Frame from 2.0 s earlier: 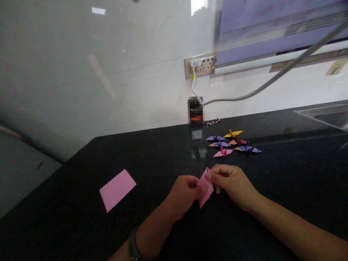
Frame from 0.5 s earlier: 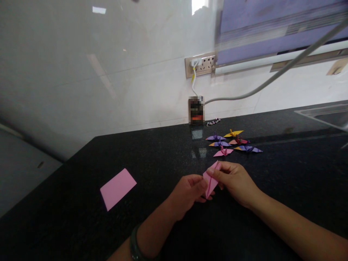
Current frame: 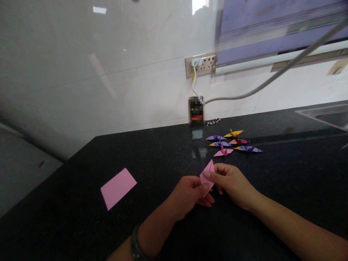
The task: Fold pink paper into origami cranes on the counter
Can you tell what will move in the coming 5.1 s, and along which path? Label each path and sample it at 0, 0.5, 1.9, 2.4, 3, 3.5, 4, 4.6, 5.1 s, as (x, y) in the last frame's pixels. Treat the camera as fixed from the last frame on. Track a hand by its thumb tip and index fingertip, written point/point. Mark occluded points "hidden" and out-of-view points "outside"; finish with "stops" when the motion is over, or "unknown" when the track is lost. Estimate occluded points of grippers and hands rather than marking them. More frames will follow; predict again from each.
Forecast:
partly folded pink origami paper: (207, 178) (205, 171) (211, 175) (212, 177) (212, 179) (207, 173) (206, 173) (209, 170) (204, 173)
left hand: (211, 184)/(213, 191) (209, 182)/(210, 188) (215, 188)/(216, 195) (216, 189)/(216, 196) (214, 185)/(215, 195) (209, 180)/(212, 190) (210, 180)/(211, 189) (209, 183)/(207, 185) (203, 177)/(204, 182)
right hand: (206, 173)/(208, 180) (205, 175)/(209, 182) (204, 180)/(206, 186) (204, 176)/(210, 188) (210, 168)/(208, 178) (210, 168)/(208, 174) (207, 174)/(208, 184) (209, 170)/(213, 181) (204, 178)/(208, 185)

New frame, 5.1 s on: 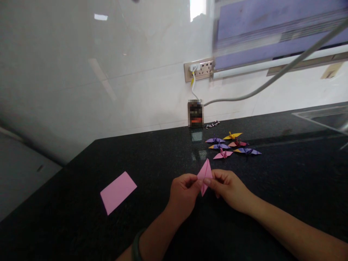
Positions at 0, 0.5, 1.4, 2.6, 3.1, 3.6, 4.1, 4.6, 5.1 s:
partly folded pink origami paper: (204, 175) (202, 176) (198, 180) (202, 175) (197, 180) (198, 182) (198, 181) (201, 175) (203, 173)
left hand: (203, 180)/(204, 185) (201, 176)/(203, 183) (189, 168)/(197, 172) (199, 175)/(202, 181) (196, 177)/(197, 184) (200, 177)/(201, 187) (200, 178)/(200, 185) (200, 178)/(196, 171) (201, 177)/(199, 172)
right hand: (205, 181)/(208, 188) (202, 187)/(202, 193) (200, 186)/(201, 197) (205, 179)/(206, 183) (207, 186)/(200, 182) (208, 189)/(199, 187) (207, 190)/(199, 185) (207, 176)/(208, 169) (209, 175)/(210, 173)

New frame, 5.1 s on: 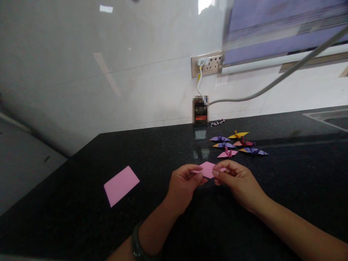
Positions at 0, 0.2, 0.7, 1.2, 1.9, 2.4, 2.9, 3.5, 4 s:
partly folded pink origami paper: (208, 170) (206, 170) (207, 169) (207, 168) (206, 170) (205, 169) (205, 169) (205, 169) (205, 182)
left hand: (206, 175)/(203, 170) (206, 177)/(204, 170) (207, 179)/(205, 172) (208, 179)/(207, 171) (207, 180)/(207, 173) (207, 179)/(208, 176) (206, 179)/(207, 174) (207, 178)/(208, 175) (205, 189)/(207, 186)
right hand: (214, 173)/(215, 171) (211, 176)/(210, 173) (213, 176)/(210, 170) (213, 176)/(209, 169) (211, 178)/(208, 172) (211, 179)/(207, 176) (213, 176)/(208, 176) (213, 177)/(208, 175) (211, 184)/(207, 187)

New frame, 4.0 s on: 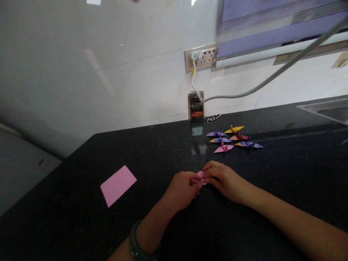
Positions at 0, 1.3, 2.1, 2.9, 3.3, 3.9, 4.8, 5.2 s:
left hand: (202, 184)/(204, 182) (198, 181)/(200, 185) (196, 180)/(199, 185) (194, 189)/(206, 182) (199, 189)/(206, 187) (195, 191)/(198, 191) (195, 183)/(201, 179) (194, 180)/(196, 185)
right hand: (208, 179)/(204, 182) (207, 179)/(207, 184) (208, 178)/(210, 182) (207, 179)/(210, 181) (209, 177)/(209, 180) (209, 190)/(210, 189) unknown

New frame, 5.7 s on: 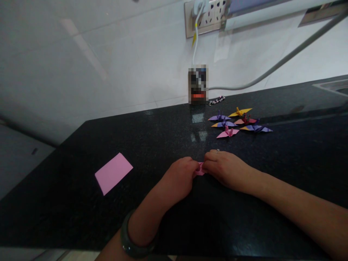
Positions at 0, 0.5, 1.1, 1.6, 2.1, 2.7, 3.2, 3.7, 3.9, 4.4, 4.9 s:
left hand: (195, 170)/(199, 176) (195, 171)/(197, 175) (194, 170)/(197, 174) (193, 169)/(195, 175) (193, 168)/(195, 174) (194, 168)/(195, 173) (194, 170)/(196, 173) (195, 170)/(197, 174) (194, 170)/(197, 173) (195, 172)/(201, 172) (192, 176)/(204, 167)

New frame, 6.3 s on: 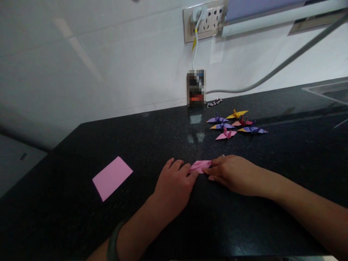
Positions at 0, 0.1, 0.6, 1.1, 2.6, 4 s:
left hand: (192, 179)/(198, 174) (192, 181)/(200, 173) (194, 180)/(200, 173) (194, 180)/(202, 172) (194, 184)/(202, 176) (192, 187)/(203, 176)
right hand: (211, 178)/(205, 176) (211, 179)/(205, 176) (208, 171)/(200, 163) (205, 172)/(199, 166) (204, 165)/(202, 167) (205, 169)/(200, 171)

